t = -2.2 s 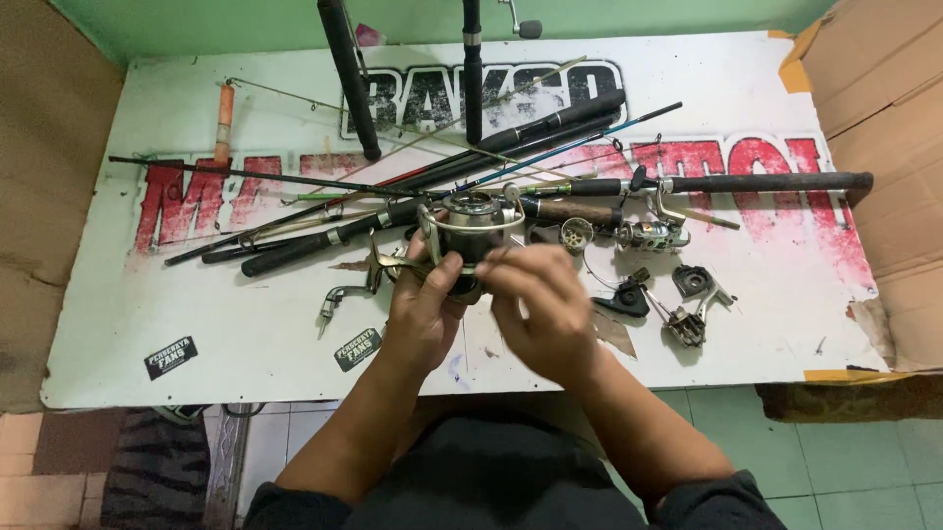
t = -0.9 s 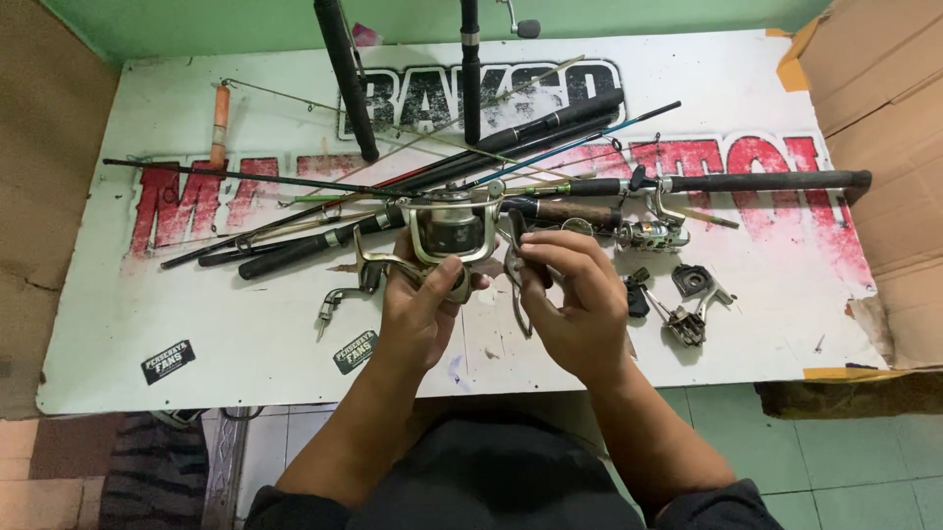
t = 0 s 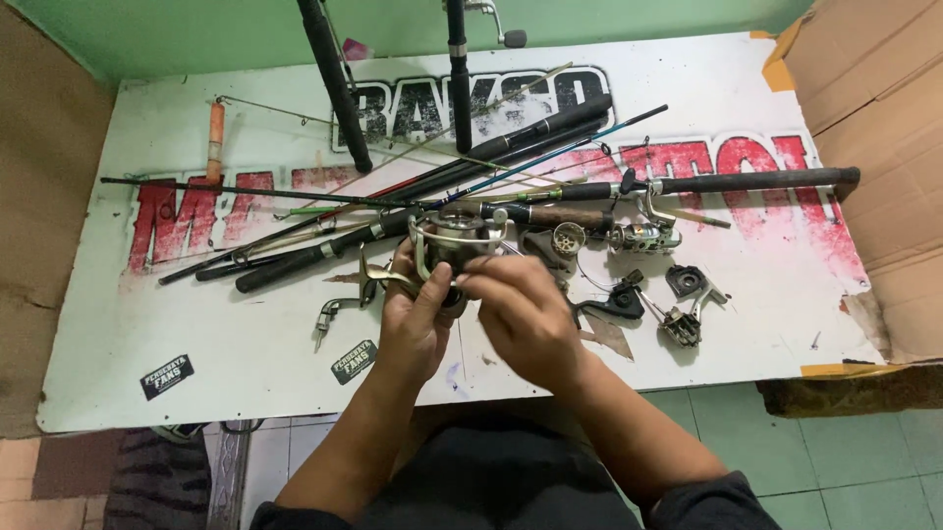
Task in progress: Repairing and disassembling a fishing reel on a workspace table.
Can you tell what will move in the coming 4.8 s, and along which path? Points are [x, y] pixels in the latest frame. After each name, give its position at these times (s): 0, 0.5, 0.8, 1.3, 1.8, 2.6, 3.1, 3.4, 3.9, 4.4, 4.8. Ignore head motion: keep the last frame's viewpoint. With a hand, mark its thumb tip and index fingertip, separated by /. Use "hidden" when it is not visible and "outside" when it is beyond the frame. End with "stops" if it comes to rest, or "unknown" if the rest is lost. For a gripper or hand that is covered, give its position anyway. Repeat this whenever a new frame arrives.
left hand: [439, 270]/[432, 237] [451, 289]/[431, 250] [456, 281]/[429, 245] [448, 283]/[434, 252] [449, 284]/[445, 259] [440, 272]/[445, 237] [436, 268]/[429, 227] [438, 270]/[429, 232] [431, 270]/[429, 232] [428, 266]/[429, 238] [437, 272]/[428, 234]
right hand: [486, 284]/[461, 283] [484, 299]/[462, 298] [479, 286]/[467, 283] [497, 279]/[476, 271] [494, 291]/[473, 287] [494, 285]/[483, 268] [486, 290]/[473, 280] [481, 305]/[468, 290] [478, 294]/[466, 288] [484, 290]/[470, 273] [475, 295]/[466, 282]

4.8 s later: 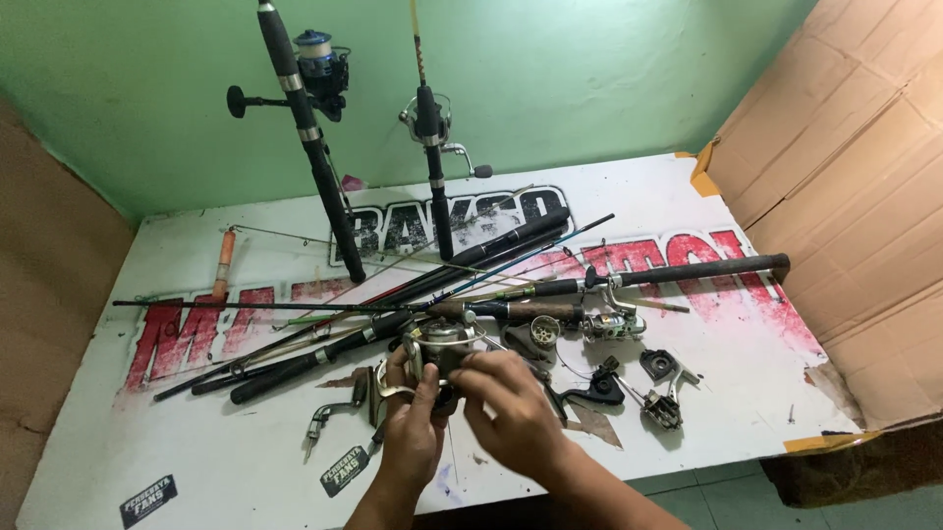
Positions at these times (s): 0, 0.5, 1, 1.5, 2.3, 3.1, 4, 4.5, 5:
silver spinning fishing reel: [441, 356] [441, 354] [428, 367] [436, 402] [451, 415] stops
small dark abrasive pad: hidden hidden hidden [478, 369] [514, 368] [502, 379] [495, 380] stops
left hand: [428, 374]/[419, 341] [430, 374]/[423, 342] [435, 379]/[407, 353] [470, 425]/[427, 372] [479, 442]/[450, 388] [479, 436]/[453, 395] stops
right hand: [462, 391]/[453, 379] [472, 378]/[463, 365] [505, 385]/[493, 377] [494, 389]/[487, 395] [509, 384]/[495, 379] [486, 408]/[489, 399] [486, 415]/[480, 397] stops

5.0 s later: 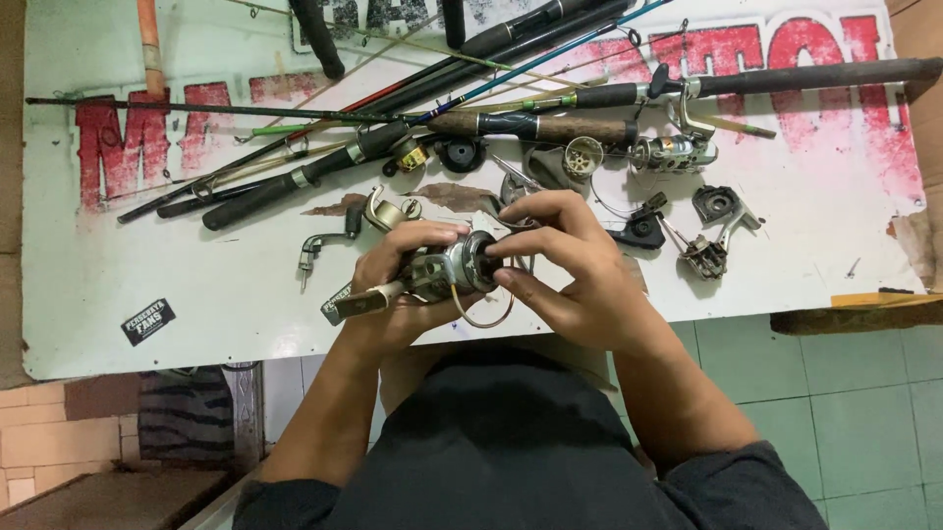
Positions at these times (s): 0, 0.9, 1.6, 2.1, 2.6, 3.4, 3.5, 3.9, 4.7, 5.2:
silver spinning fishing reel: [449, 269] [433, 211] [455, 206] [450, 206] [448, 207] [450, 209] [451, 211] [451, 210] [448, 210] [442, 211]
small dark abrasive pad: [516, 222] [536, 186] hidden hidden hidden [446, 241] [445, 241] [445, 242] hidden hidden
left hand: [489, 289]/[456, 239] [450, 247]/[428, 188] [442, 215]/[478, 204] [431, 215]/[463, 194] [423, 209]/[435, 185] [419, 216]/[443, 196] [405, 211]/[457, 194] [413, 218]/[432, 182] [416, 217]/[444, 188] [417, 217]/[429, 181]
right hand: [501, 269]/[494, 253] [533, 223]/[528, 192] [487, 247]/[468, 231] [490, 252]/[464, 235] [485, 248]/[462, 228] [481, 268]/[452, 262] [489, 251]/[465, 236] [478, 259]/[454, 258] [485, 253]/[466, 244] [475, 250]/[456, 241]

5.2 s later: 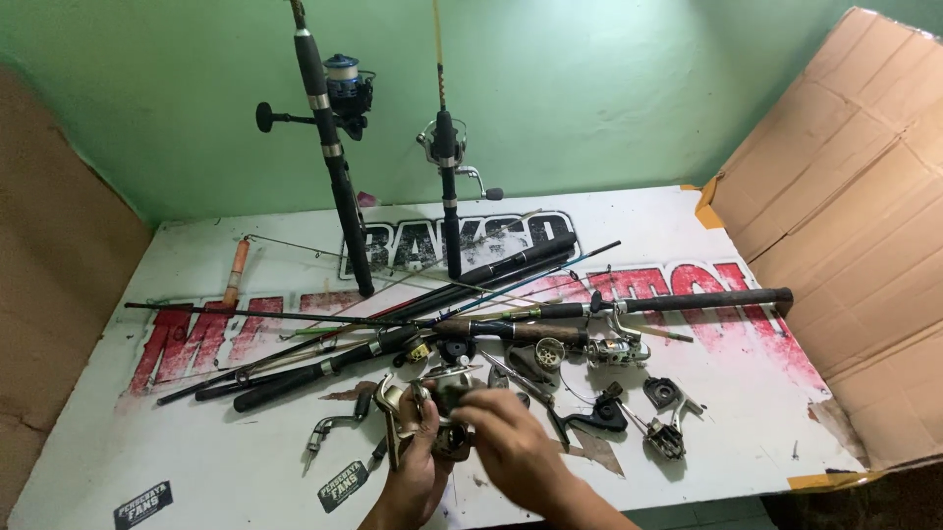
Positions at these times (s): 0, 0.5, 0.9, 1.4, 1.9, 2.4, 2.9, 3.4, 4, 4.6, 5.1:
silver spinning fishing reel: [446, 402] [446, 401] [449, 396] [447, 398] [445, 397] [454, 388] [460, 369] [462, 367] [462, 368] [435, 366] [434, 397]
small dark abrasive pad: hidden hidden [451, 400] [453, 398] [452, 399] [462, 390] [468, 377] [477, 386] [484, 379] [491, 372] [447, 439]
left hand: [429, 405]/[438, 381] [421, 397]/[439, 395] [428, 397]/[464, 395] [426, 397]/[453, 390] [426, 395]/[452, 391] [442, 386]/[460, 376] [445, 376]/[478, 385] [448, 379]/[464, 367] [445, 378]/[462, 363] [425, 372]/[461, 371] [418, 405]/[416, 376]
right hand: [471, 425]/[458, 416] [477, 425]/[462, 413] [468, 432]/[456, 419] [478, 423]/[465, 409] [467, 421]/[457, 420] [477, 418]/[466, 409] [486, 410]/[469, 391] [491, 392]/[482, 390] [494, 395]/[484, 383] [504, 407]/[494, 385] [471, 446]/[459, 444]

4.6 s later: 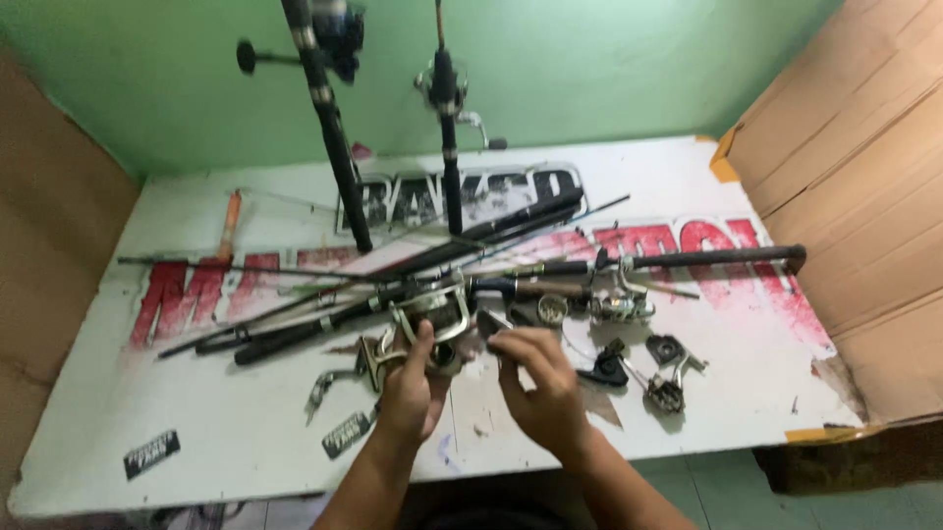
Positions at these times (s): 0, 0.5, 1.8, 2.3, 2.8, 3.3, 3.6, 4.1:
silver spinning fishing reel: [433, 321] [433, 352] [415, 368] [437, 363] [376, 361] [315, 388] [320, 386] [373, 382]
small dark abrasive pad: [491, 327] [447, 393] [478, 348] stops
left hand: [423, 327]/[460, 326] [417, 360]/[414, 331] [436, 404]/[408, 353] [454, 402]/[430, 345] [392, 390]/[367, 346] [340, 412]/[307, 376] [343, 414]/[309, 375] [395, 408]/[363, 359]
right hand: [503, 363]/[493, 340] [471, 400]/[458, 398] [648, 357]/[643, 342] [686, 363]/[685, 353] [591, 344]/[588, 334] [503, 375]/[494, 361] [489, 394]/[483, 387] [534, 341]/[535, 341]

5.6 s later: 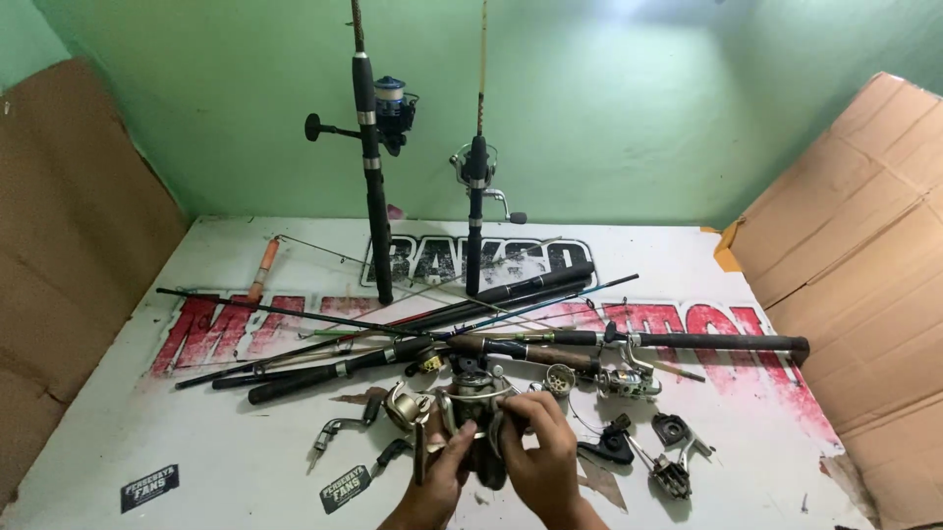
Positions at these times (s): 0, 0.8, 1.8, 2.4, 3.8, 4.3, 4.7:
silver spinning fishing reel: [474, 408] [470, 405] [471, 414] [451, 400] stops
gray cleaning cloth: [495, 442] [485, 429] [491, 423] [473, 389] [472, 389] [475, 392] [476, 396]
left hand: [470, 428]/[469, 393] [450, 409]/[457, 395] [461, 423]/[449, 392] [445, 405]/[450, 394] [438, 407]/[456, 388] [436, 408]/[445, 390] [429, 410]/[462, 401]
right hand: [502, 422]/[502, 405] [485, 416]/[488, 405] [495, 413]/[495, 409] [473, 434]/[470, 410] [468, 437]/[468, 402] [479, 437]/[481, 392] [463, 468]/[464, 415]

